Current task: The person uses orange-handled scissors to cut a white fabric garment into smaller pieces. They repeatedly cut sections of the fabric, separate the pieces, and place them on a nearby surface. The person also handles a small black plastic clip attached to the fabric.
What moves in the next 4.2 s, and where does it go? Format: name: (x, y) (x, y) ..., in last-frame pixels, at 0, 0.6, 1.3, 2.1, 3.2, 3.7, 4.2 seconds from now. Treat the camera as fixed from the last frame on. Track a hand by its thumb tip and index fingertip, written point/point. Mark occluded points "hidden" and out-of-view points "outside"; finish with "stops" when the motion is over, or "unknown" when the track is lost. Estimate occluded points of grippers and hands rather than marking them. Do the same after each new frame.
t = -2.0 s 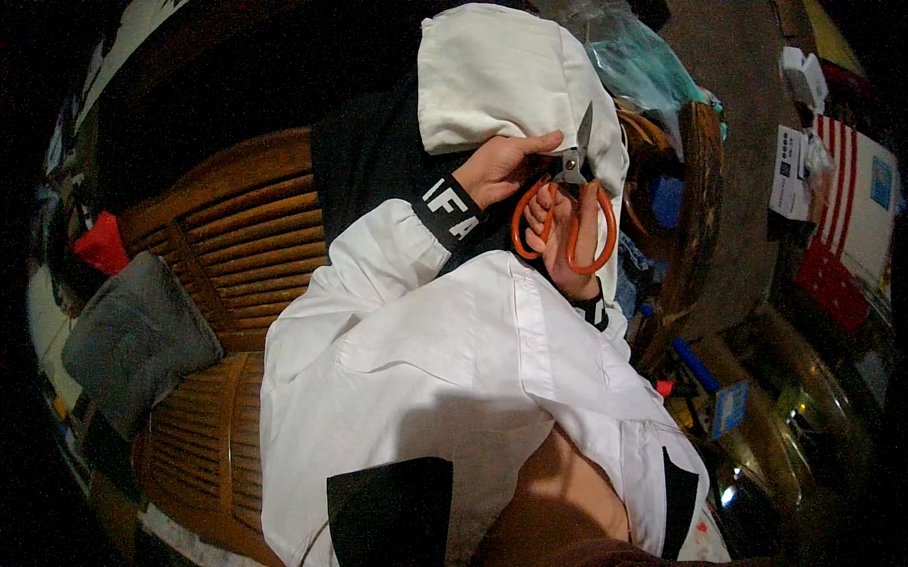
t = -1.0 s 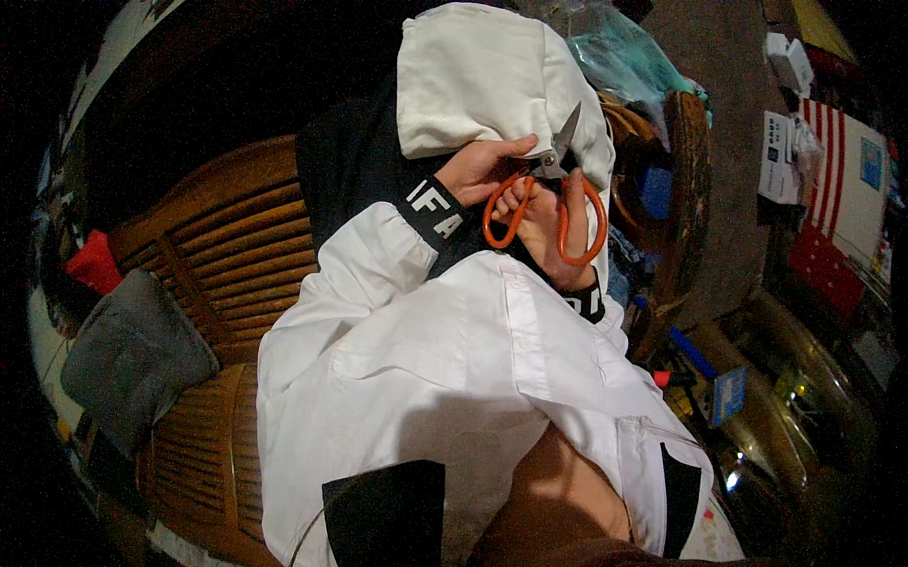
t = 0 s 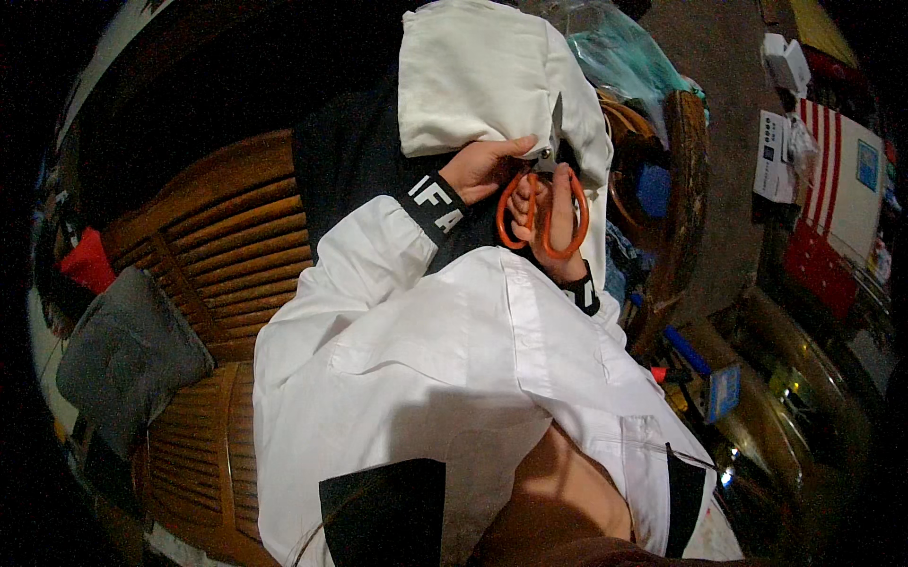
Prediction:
orange-handled scissors: (546, 164) (548, 166) (553, 161) (553, 161) (561, 164) (561, 158) (564, 152)
left hand: (528, 140)/(540, 160) (528, 132)/(542, 143) (518, 140)/(535, 145) (516, 138)/(532, 109) (537, 137)/(551, 120) (530, 144)/(537, 127) (530, 173)/(533, 157)
right hand: (562, 164)/(527, 197) (571, 181)/(529, 185) (574, 164)/(535, 188) (579, 164)/(537, 186) (577, 170)/(538, 192) (588, 163)/(542, 182) (588, 160)/(552, 185)

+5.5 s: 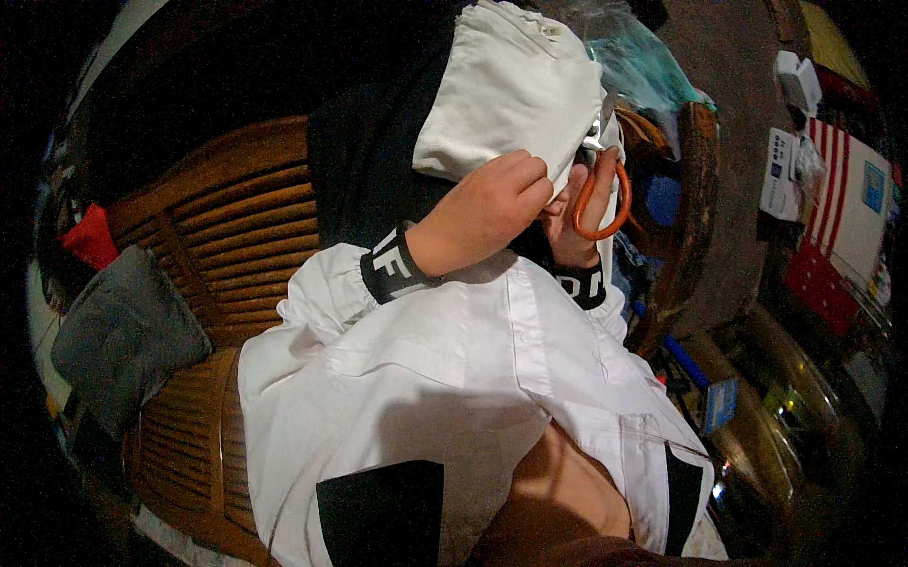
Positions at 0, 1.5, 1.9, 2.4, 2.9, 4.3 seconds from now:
orange-handled scissors: (594, 147) (549, 124) (553, 111) (549, 102) stops
folded white fabric piece: (508, 96) (450, 106) (456, 99) (451, 108) (444, 110) (449, 115)
left hand: (537, 209)/(532, 198) (493, 201)/(492, 192) (483, 196)/(483, 186) (472, 214)/(481, 194) (462, 221)/(471, 198) (458, 215)/(478, 194)
right hand: (616, 155)/(582, 188) (555, 135)/(507, 113) (578, 113)/(526, 119) (570, 109)/(511, 101) (570, 100)/(510, 103) (569, 102)/(524, 118)

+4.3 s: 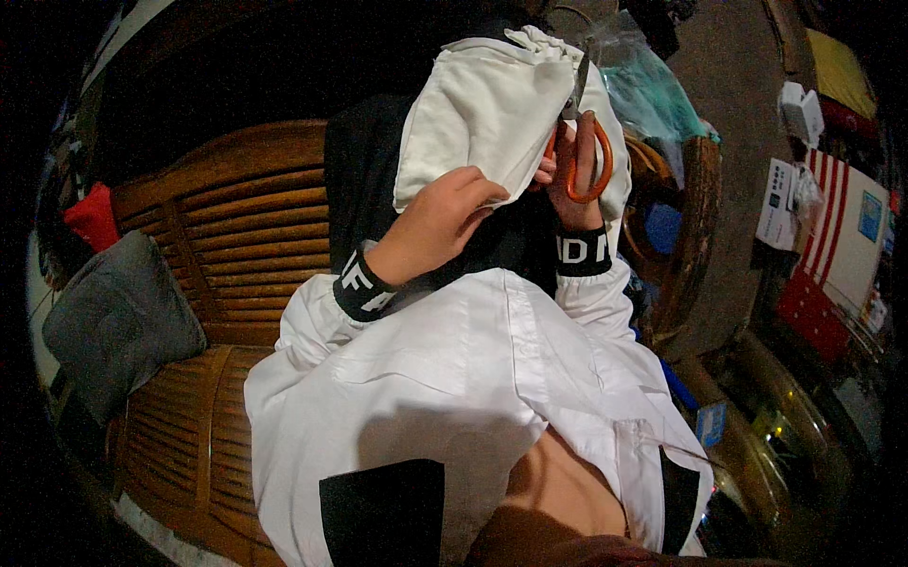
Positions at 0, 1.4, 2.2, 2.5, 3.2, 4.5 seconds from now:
orange-handled scissors: (573, 113) (583, 109) (580, 147) (615, 137) (548, 145) (670, 165)
folded white fabric piece: (482, 119) (482, 130) (471, 136) (477, 152) (485, 99) (545, 165)
left hand: (481, 213)/(503, 194) (473, 224)/(487, 210) (493, 230)/(505, 200) (497, 257)/(509, 207) (487, 138)/(508, 107) (510, 162)/(531, 134)
right hand: (589, 119)/(547, 130) (591, 108)/(558, 135) (525, 150)/(546, 156) (543, 134)/(563, 133) (496, 183)/(514, 122) (622, 171)/(642, 146)

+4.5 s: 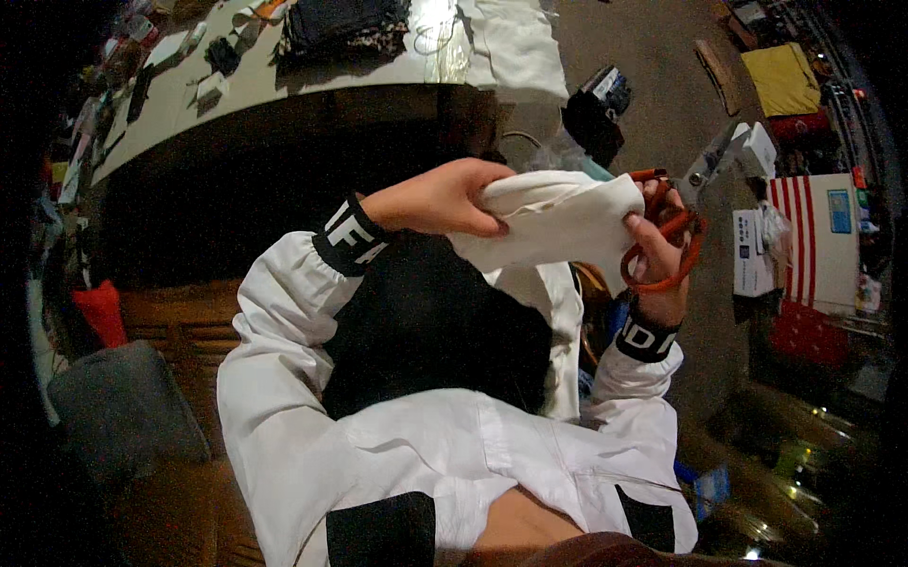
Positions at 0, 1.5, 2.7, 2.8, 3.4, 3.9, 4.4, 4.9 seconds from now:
orange-handled scissors: (684, 198) (571, 342) (519, 373) (517, 372) (534, 382) (580, 369) (580, 347) (611, 347)
folded white fabric piece: (553, 215) hidden (573, 178) stops
white fabric garment leg: (553, 298) (553, 298) (553, 298) (548, 311) (481, 304) (468, 328) (482, 330) (485, 331)
left hand: (502, 236)/(523, 201) (360, 357)/(360, 312) (520, 266)/(486, 239) (510, 269)/(476, 244) (305, 215)/(309, 208) (319, 300)/(305, 293) (413, 289)/(428, 269) (454, 257)/(470, 243)
right hand: (634, 221)/(648, 188) (540, 352)/(552, 352) (508, 391)/(517, 391) (509, 391)/(518, 390) (518, 394)/(533, 396) (557, 379)/(570, 377) (564, 362)/(576, 354) (596, 347)/(603, 343)

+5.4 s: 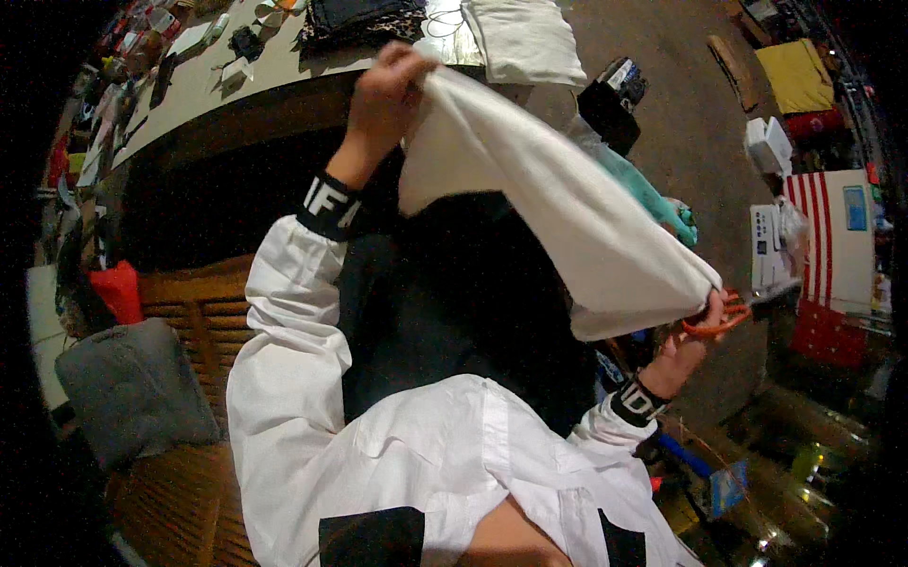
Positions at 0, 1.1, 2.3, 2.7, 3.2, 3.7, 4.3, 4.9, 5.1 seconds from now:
orange-handled scissors: (738, 305) (688, 298) (596, 258) (559, 293) (568, 257) (575, 270) (461, 351) (444, 347) (444, 347)
white fabric garment leg: (567, 206) (559, 264) (491, 255) (485, 250) (484, 248) (477, 231) (473, 226) stops
black plastic clip with cord: hidden hidden hidden hidden hidden hidden (429, 235) (466, 239) (471, 239)
left hand: (418, 83)/(434, 67) (531, 322)/(533, 298) (434, 212)/(437, 208) (448, 283)/(440, 255) (442, 310)/(441, 275) (441, 321)/(452, 298) (442, 273)/(445, 278) (460, 281)/(459, 281) (462, 281)/(460, 282)
right hand: (693, 304)/(716, 293) (652, 332)/(661, 301) (577, 261)/(573, 260) (536, 309)/(545, 307) (541, 273)/(553, 271) (554, 284)/(564, 284) (483, 373)/(485, 353) (480, 282)/(484, 274) (484, 286)/(485, 277)

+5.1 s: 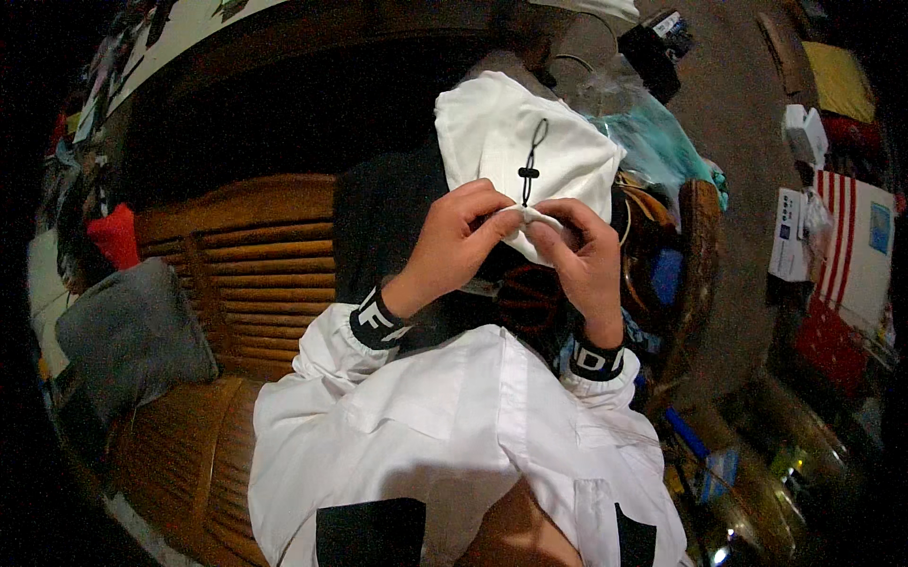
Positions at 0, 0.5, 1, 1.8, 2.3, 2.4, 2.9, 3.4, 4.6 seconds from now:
black plastic clip with cord: (529, 173) (525, 185) (451, 135) (487, 140) (493, 227) (493, 244) (535, 238) (574, 220) (535, 233)
left hand: (515, 219)/(511, 219) (520, 216)/(513, 204) (466, 165)/(475, 163) (485, 167)/(506, 174) (493, 239)/(490, 224) (498, 261)/(497, 244) (517, 244)/(515, 226) (522, 264)/(532, 250) (513, 241)/(515, 229)
right hand: (538, 227)/(538, 217) (537, 240)/(544, 230) (544, 250)/(559, 255) (532, 227)/(550, 210) (531, 224)/(538, 209) (533, 226)/(540, 209) (535, 240)/(538, 222) (590, 220)/(572, 210) (530, 243)/(526, 223)

